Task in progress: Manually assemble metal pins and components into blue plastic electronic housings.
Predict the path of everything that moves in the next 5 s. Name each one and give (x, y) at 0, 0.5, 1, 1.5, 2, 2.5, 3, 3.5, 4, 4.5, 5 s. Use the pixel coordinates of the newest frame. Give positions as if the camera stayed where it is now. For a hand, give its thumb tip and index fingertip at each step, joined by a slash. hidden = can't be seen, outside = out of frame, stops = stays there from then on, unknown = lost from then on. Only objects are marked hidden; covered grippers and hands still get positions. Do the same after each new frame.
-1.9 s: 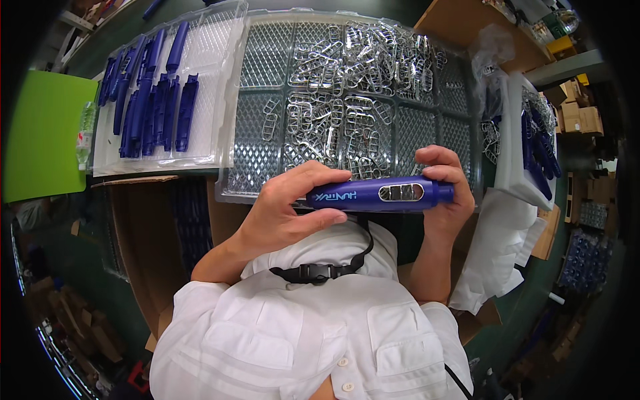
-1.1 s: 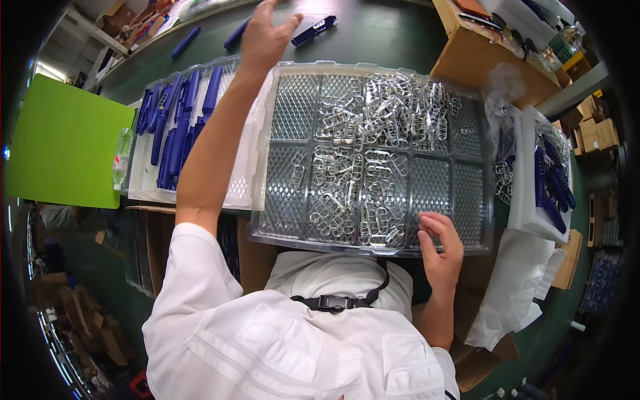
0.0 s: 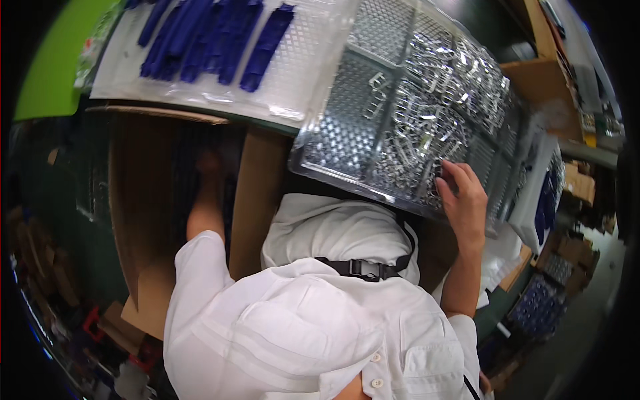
blue plastic housing: hidden hidden hidden (177, 179) (372, 204) (436, 215) (450, 218) (453, 211) (454, 212) (449, 205) (447, 203)
silver metal frame insert: hidden (458, 178) (470, 182) (465, 195) (468, 203) (475, 231) (458, 217) (454, 213) (451, 217) (449, 206) (448, 205)
left hand: (218, 145)/(207, 143) (220, 142)/(212, 140) (214, 162)/(208, 160) (160, 183)/(178, 176) (356, 232)/(371, 184) (431, 208)/(433, 205) (434, 211)/(441, 206) (433, 222)/(440, 206) (437, 221)/(442, 215) (432, 212)/(438, 203) (434, 217)/(437, 206)
right hand: (444, 180)/(448, 163) (454, 183)/(457, 177) (473, 181)/(475, 165) (477, 189)/(478, 181) (480, 201)/(482, 195) (477, 233)/(493, 229) (468, 214)/(478, 211) (467, 209)/(496, 203) (464, 209)/(485, 198) (451, 212)/(467, 196) (448, 209)/(455, 184)

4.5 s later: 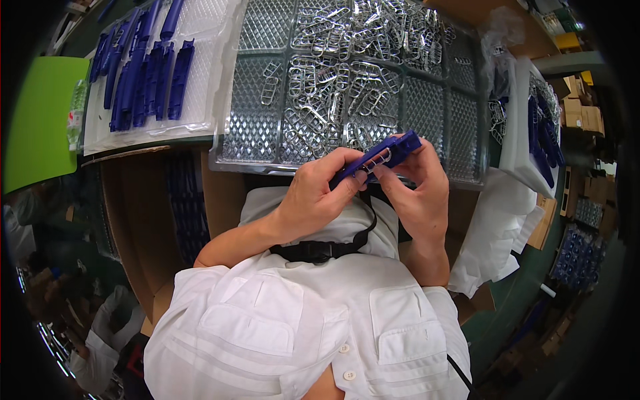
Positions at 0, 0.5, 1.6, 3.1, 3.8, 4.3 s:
blue plastic housing: (376, 160) (370, 157) (374, 155) (376, 160) (388, 173) (406, 149)
silver metal frame insert: (376, 161) (372, 160) (382, 160) hidden (415, 173) (435, 152)
left hand: (358, 173)/(365, 161) (357, 178)/(362, 165) (359, 175)/(367, 145) (366, 168)/(368, 174) (346, 199)/(355, 151) (367, 171)/(372, 124)
right hand: (378, 166)/(392, 143) (371, 164)/(372, 135) (399, 157)/(407, 154) (378, 159)/(398, 135) (427, 161)/(458, 163) (441, 141)/(472, 140)

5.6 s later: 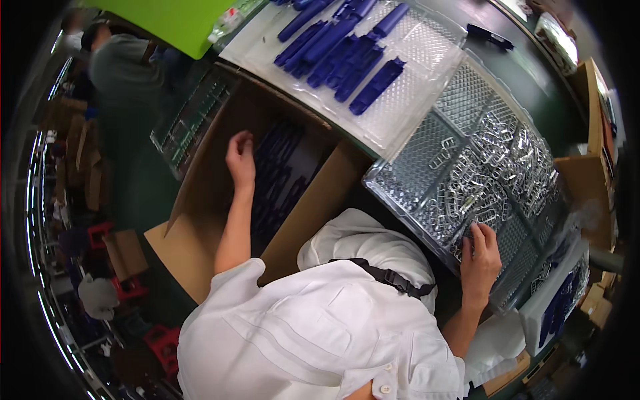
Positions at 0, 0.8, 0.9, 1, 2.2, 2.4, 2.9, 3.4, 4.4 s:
blue plastic housing: hidden hidden hidden (261, 167) (444, 242) (448, 258) (454, 264) (455, 254) (451, 260)
silver metal frame insert: hidden (491, 242) (490, 241) (496, 248) (492, 286) (491, 275) (480, 273) (476, 265) (486, 277)
left hand: (248, 141)/(247, 134) (286, 157)/(281, 155) (283, 159)/(279, 156) (261, 158)/(270, 154) (459, 248)/(471, 252) (469, 260)/(472, 270) (467, 271)/(475, 268) (466, 275)/(472, 263) (454, 268)/(476, 246)
right hand: (469, 239)/(477, 224) (499, 241)/(501, 231) (498, 241)/(501, 230) (498, 246)/(502, 231) (498, 291)/(513, 288) (501, 285)/(513, 283) (497, 277)/(502, 279) (488, 269)/(502, 261) (495, 279)/(512, 277)

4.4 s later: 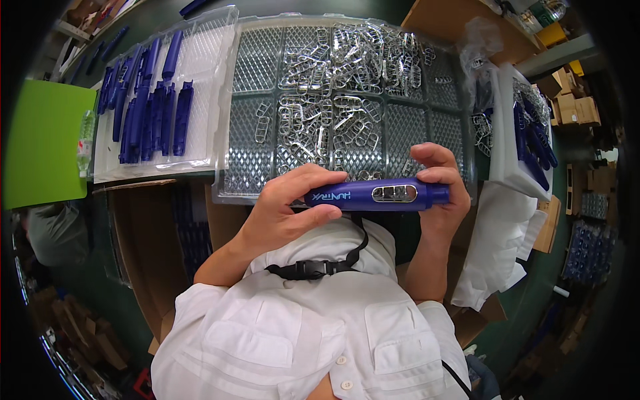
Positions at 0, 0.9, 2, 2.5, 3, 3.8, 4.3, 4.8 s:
blue plastic housing: (376, 195) outside stops
blue plastic housing: hidden hidden hidden (191, 237) (285, 178) (372, 172) (368, 173) (368, 169)
silver metal frame insert: (394, 193) outside hidden hidden hidden hidden hidden hidden
silver metal frame insert: hidden hidden hidden (373, 148) (406, 165) (361, 175) (357, 175) (359, 169)
left hand: (337, 215)/(344, 176) outside (216, 236)/(208, 230) (192, 244)/(186, 238) (241, 183)/(274, 170) (340, 202)/(364, 174) (342, 199)/(357, 176) (354, 177)/(354, 192)
right hand: (402, 188)/(418, 173) (404, 171)/(407, 157) (376, 148)/(370, 136) (377, 148)/(372, 131) (420, 157)/(421, 149) (380, 166)/(383, 160) (377, 157)/(389, 144) (362, 166)/(380, 149)

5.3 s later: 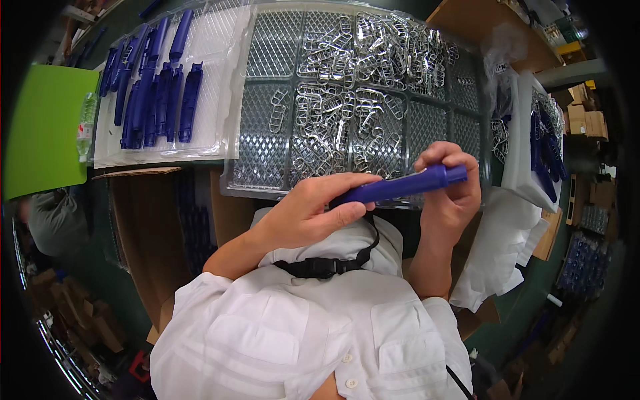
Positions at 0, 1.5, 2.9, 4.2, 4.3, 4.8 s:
blue plastic housing: (400, 187) outside stops
blue plastic housing: hidden hidden hidden (319, 201) (336, 199) (364, 197)
silver metal frame insert: hidden hidden (382, 144) (422, 164) (423, 171) (371, 203)
left hand: (362, 210)/(376, 177) (142, 114)/(130, 100) (210, 250)/(210, 248) (316, 169)/(346, 163) (331, 180)/(357, 165) (357, 211)/(371, 174)
right hand: (414, 176)/(441, 158) (385, 175)/(385, 158) (399, 137)/(399, 129) (426, 170)/(424, 155) (433, 171)/(430, 153) (396, 200)/(396, 191)

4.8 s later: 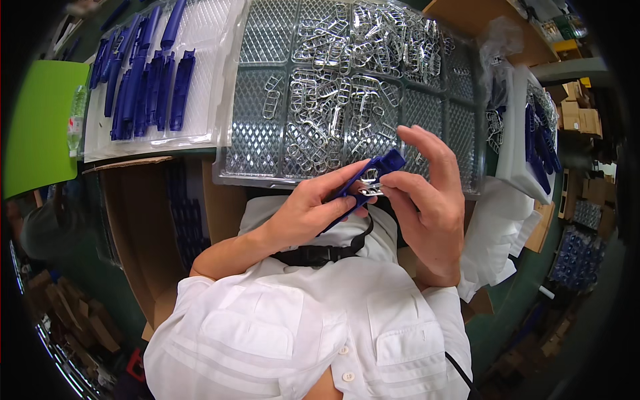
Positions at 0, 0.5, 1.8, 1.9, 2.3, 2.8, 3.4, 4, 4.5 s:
blue plastic housing: (360, 186) (362, 186) (380, 185) (383, 198) (376, 184) outside outside outside hidden
silver metal frame insert: (371, 189) (357, 192) hidden hidden (408, 183) outside outside hidden hidden
left hand: (354, 200)/(368, 162) (347, 208)/(366, 179) (357, 204)/(362, 172) (346, 216)/(356, 177) (344, 210)/(350, 160) (314, 1)/outside (91, 101)/(80, 87) (194, 199)/(194, 200) (188, 184)/(182, 183)
right hand: (394, 187)/(394, 178) (376, 182)/(381, 177) (386, 180)/(404, 164) (400, 187)/(422, 174) (408, 177)/(429, 164) (399, 159)/(408, 143) (366, 168)/(365, 150) (386, 141)/(390, 130) (388, 145)/(394, 138)

